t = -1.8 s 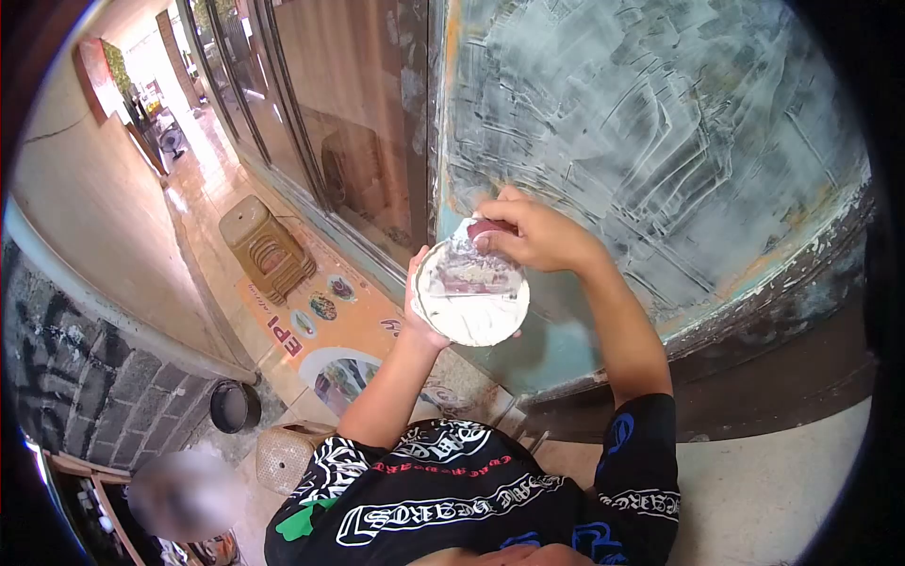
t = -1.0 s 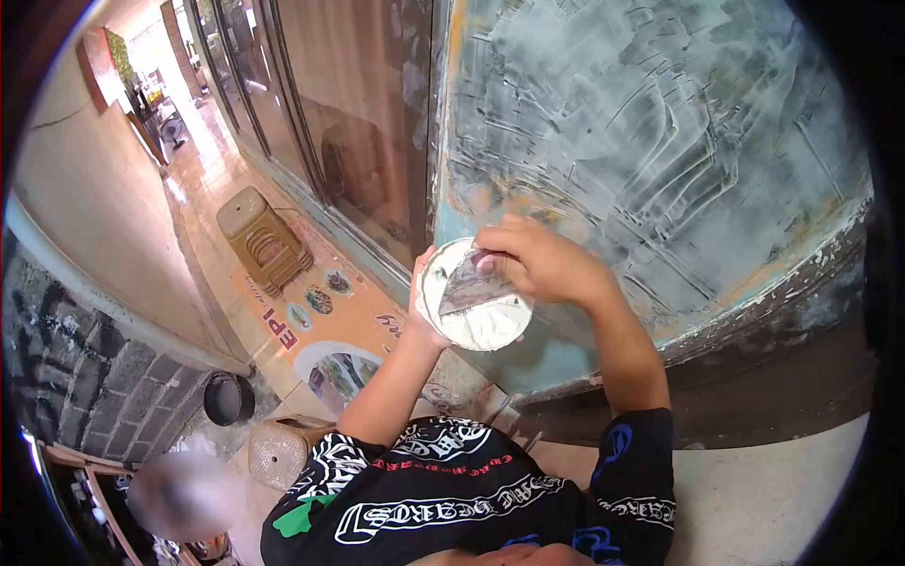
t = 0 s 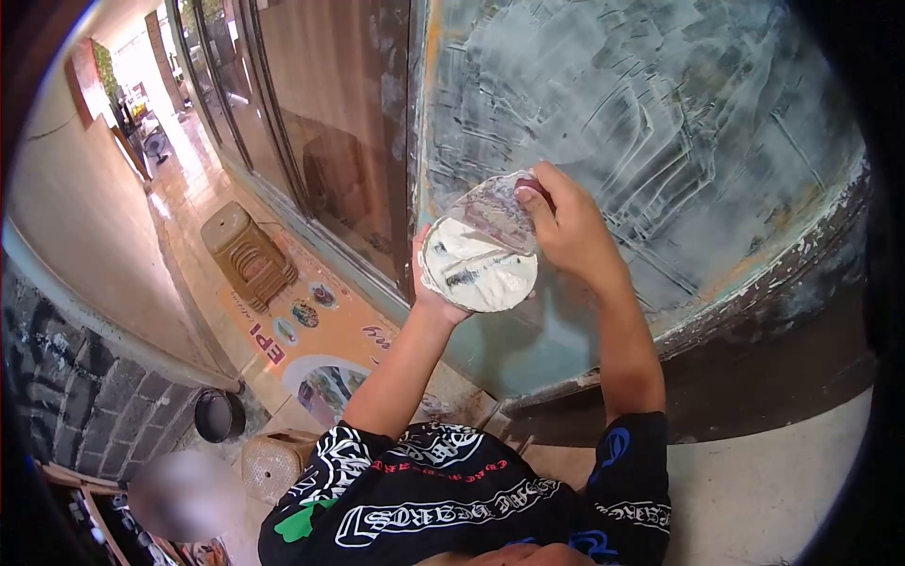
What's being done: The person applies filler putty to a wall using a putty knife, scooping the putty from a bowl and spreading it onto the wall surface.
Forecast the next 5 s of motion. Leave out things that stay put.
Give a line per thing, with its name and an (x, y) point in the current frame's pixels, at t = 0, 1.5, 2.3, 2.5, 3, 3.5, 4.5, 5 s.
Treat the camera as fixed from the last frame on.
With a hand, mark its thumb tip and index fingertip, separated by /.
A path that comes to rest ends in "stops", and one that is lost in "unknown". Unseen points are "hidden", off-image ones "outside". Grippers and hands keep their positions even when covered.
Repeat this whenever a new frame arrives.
round bowl of white putty: (479, 260) (415, 203) (416, 207) (418, 213) (410, 215) (410, 220) (385, 216) (385, 217)
wide putty knife: (502, 211) (529, 68) (503, 101) (531, 58) (495, 113) (487, 163) (476, 175) (491, 181)
left hand: (428, 222)/(485, 206) (373, 167)/(428, 159) (377, 170)/(429, 165) (378, 173)/(428, 168) (373, 178)/(424, 171) (371, 184)/(419, 178) (344, 188)/(391, 175) (345, 189)/(392, 178)
right hand: (522, 193)/(532, 189) (547, 57)/(556, 59) (524, 93)/(534, 94) (549, 46)/(562, 47) (520, 101)/(527, 98) (509, 151)/(518, 151) (495, 171)/(505, 170) (511, 179)/(520, 174)

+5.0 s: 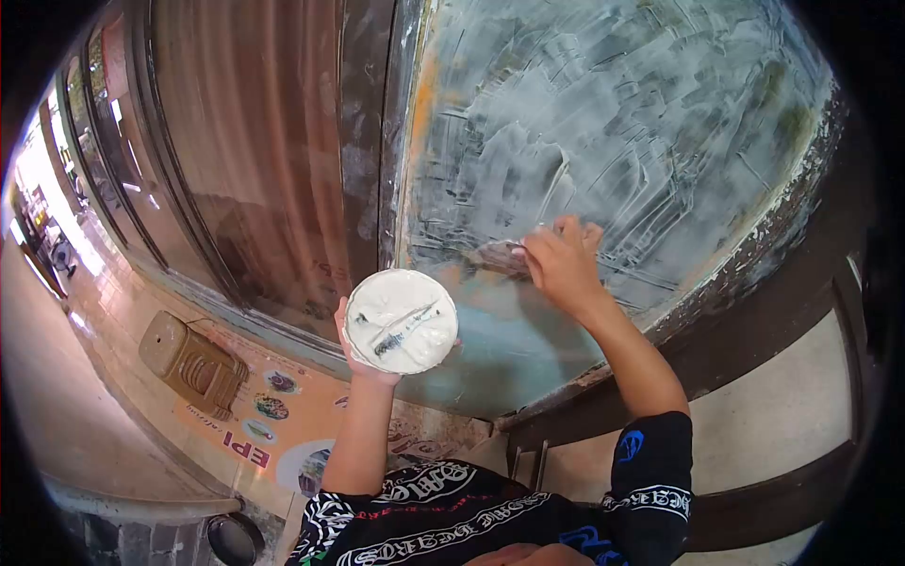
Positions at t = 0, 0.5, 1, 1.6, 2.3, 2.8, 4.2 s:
round bowl of white putty: (400, 321) (423, 314) (440, 308) (433, 309) (434, 311) (430, 314) (378, 336)
wide putty knife: (502, 256) (547, 237) (601, 187) (556, 220) (631, 142) (579, 178) (519, 247)
left hand: (340, 300)/(393, 276) (363, 291)/(417, 267) (379, 282)/(432, 259) (370, 286)/(422, 263) (375, 289)/(422, 266) (368, 291)/(419, 266) (314, 316)/(365, 288)
right hand: (522, 250)/(530, 244) (578, 225)/(582, 220) (626, 187)/(631, 175) (578, 209)/(588, 201) (655, 140)/(660, 140) (600, 179)/(612, 180) (542, 250)/(546, 245)

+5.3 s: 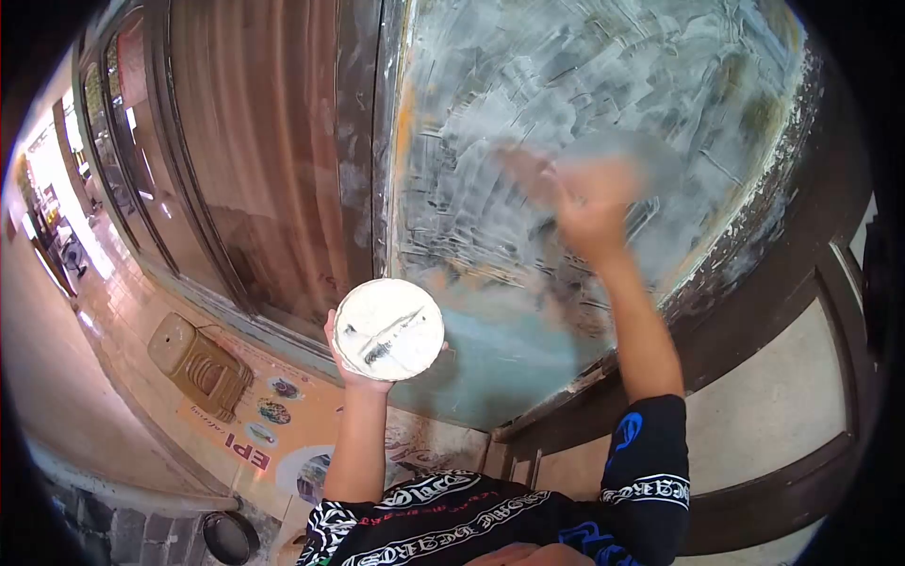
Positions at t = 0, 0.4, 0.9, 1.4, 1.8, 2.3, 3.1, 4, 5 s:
round bowl of white putty: (389, 330) (387, 325) (398, 317) (398, 315) (391, 315) (382, 316) (401, 318) (412, 319) (411, 326)
wide putty knife: (532, 171) (520, 146) (495, 199) (510, 192) (514, 187) (536, 144) (497, 213) (570, 226) (648, 179)
left hand: (328, 312)/(379, 285) (326, 312)/(371, 286) (337, 301)/(386, 275) (337, 300)/(387, 273) (334, 299)/(383, 271) (322, 303)/(368, 274) (342, 301)/(389, 276) (354, 302)/(402, 276) (349, 314)/(394, 287)
right hand: (548, 176)/(560, 172) (540, 137)/(552, 135) (516, 194)/(524, 185) (531, 185)/(538, 178) (538, 176)/(549, 173) (555, 143)/(564, 136) (517, 217)/(523, 211) (586, 227)/(592, 224) (656, 189)/(660, 192)

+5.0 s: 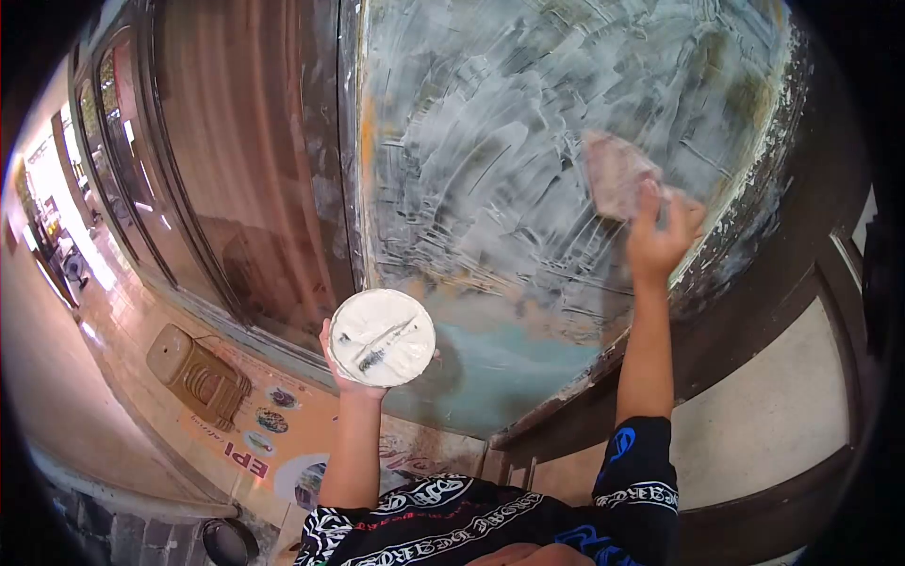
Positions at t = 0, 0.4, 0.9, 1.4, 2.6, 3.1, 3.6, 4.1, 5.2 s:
round bowl of white putty: (382, 337) (394, 333) (398, 331) (397, 329) (388, 331) (391, 330) (392, 333) (401, 327) (413, 327)
wide putty knife: (621, 175) (572, 174) (594, 176) (597, 167) (618, 172) (601, 185) (597, 172) (619, 217) (629, 237)
left hand: (321, 325)/(365, 298) (334, 314)/(382, 289) (338, 312)/(386, 289) (338, 313)/(381, 288) (328, 314)/(377, 288) (333, 311)/(376, 286) (334, 317)/(379, 292) (341, 308)/(387, 284) (353, 306)/(402, 284)
right hand: (630, 185)/(635, 188) (592, 168)/(599, 164) (615, 168)/(622, 165) (622, 159)/(627, 157) (628, 184)/(633, 186) (613, 193)/(619, 193) (608, 179)/(616, 179) (638, 213)/(641, 208) (654, 237)/(655, 233)

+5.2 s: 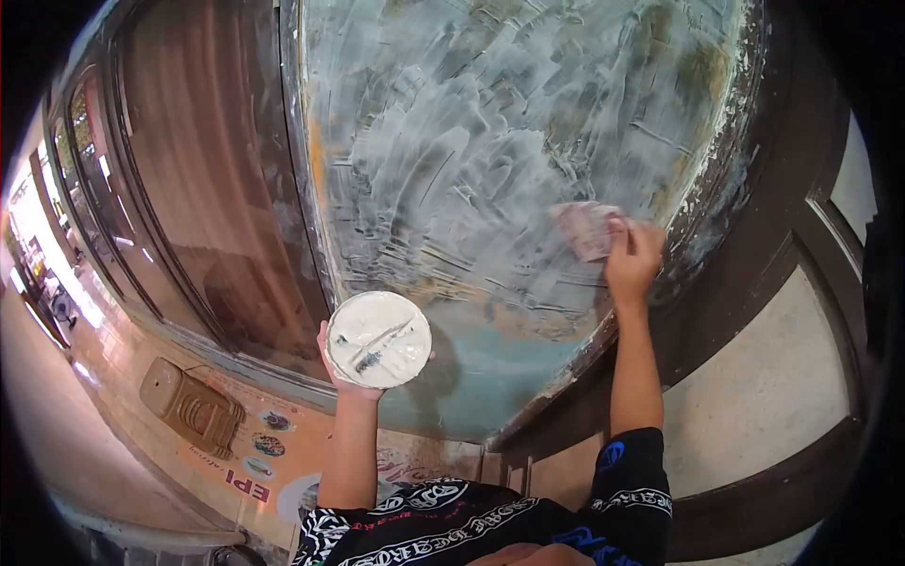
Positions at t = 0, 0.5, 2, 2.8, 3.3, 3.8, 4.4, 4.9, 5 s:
round bowl of white putty: (379, 340) (379, 340) (372, 343) (364, 343) (361, 342) (393, 355) (391, 365) (435, 334) (437, 337)
wide putty knife: (588, 228) (550, 252) (523, 228) (627, 114) (595, 147) (445, 332) (424, 338) (523, 216) (544, 189)
left hand: (320, 324)/(364, 299) (318, 324)/(358, 297) (313, 330)/(354, 301) (304, 331)/(344, 302) (305, 330)/(347, 303) (341, 330)/(385, 308) (340, 338)/(390, 317) (382, 307)/(435, 289) (385, 309)/(439, 291)
right hand: (615, 225)/(615, 220) (571, 245)/(573, 243) (550, 212)/(554, 205) (658, 109)/(659, 113) (626, 137)/(627, 139) (461, 299)/(454, 304) (438, 310)/(437, 320) (555, 202)/(560, 200) (573, 173)/(581, 169)

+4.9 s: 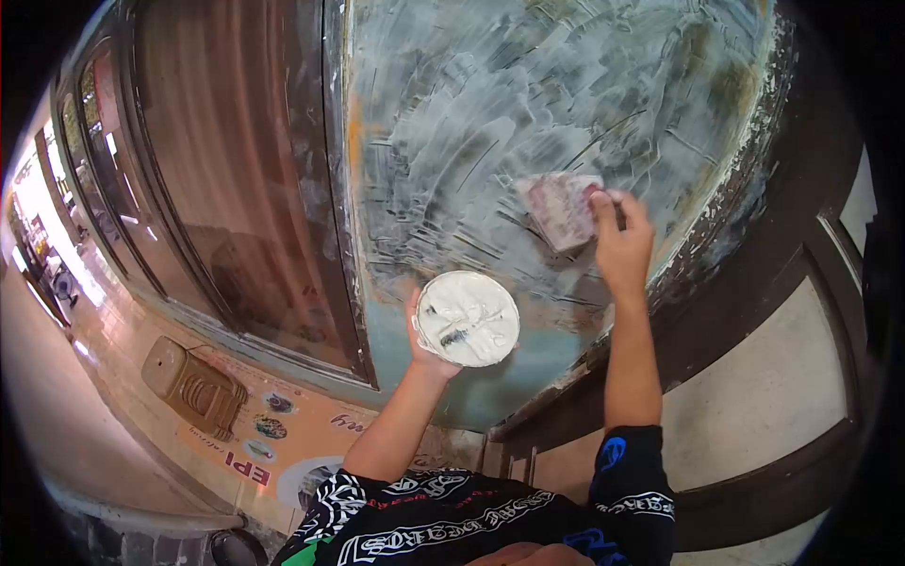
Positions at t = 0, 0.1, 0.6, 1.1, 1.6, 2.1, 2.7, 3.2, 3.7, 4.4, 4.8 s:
round bowl of white putty: (467, 318) (470, 322) (460, 319) (444, 319) (441, 320) (439, 321) (435, 324) (432, 325) (424, 324) (429, 321) hidden
wide putty knife: (563, 208) (583, 184) (614, 168) (574, 200) (544, 238) (546, 246) (536, 242) (537, 252) (541, 248) (552, 246) (580, 250)
left hand: (415, 289)/(468, 274) (418, 292)/(474, 276) (408, 290)/(457, 275) (390, 296)/(437, 276) (386, 300)/(432, 279) (383, 299)/(437, 276) unknown
right hand: (594, 198)/(598, 196) (612, 171)/(618, 168) (641, 161)/(641, 159) (596, 192)/(600, 186) (565, 229)/(569, 223) (566, 240)/(571, 235) (550, 240)/(555, 236) (555, 243)/(560, 237) (563, 240)/(567, 232) (575, 239)/(581, 233) (606, 240)/(613, 233)

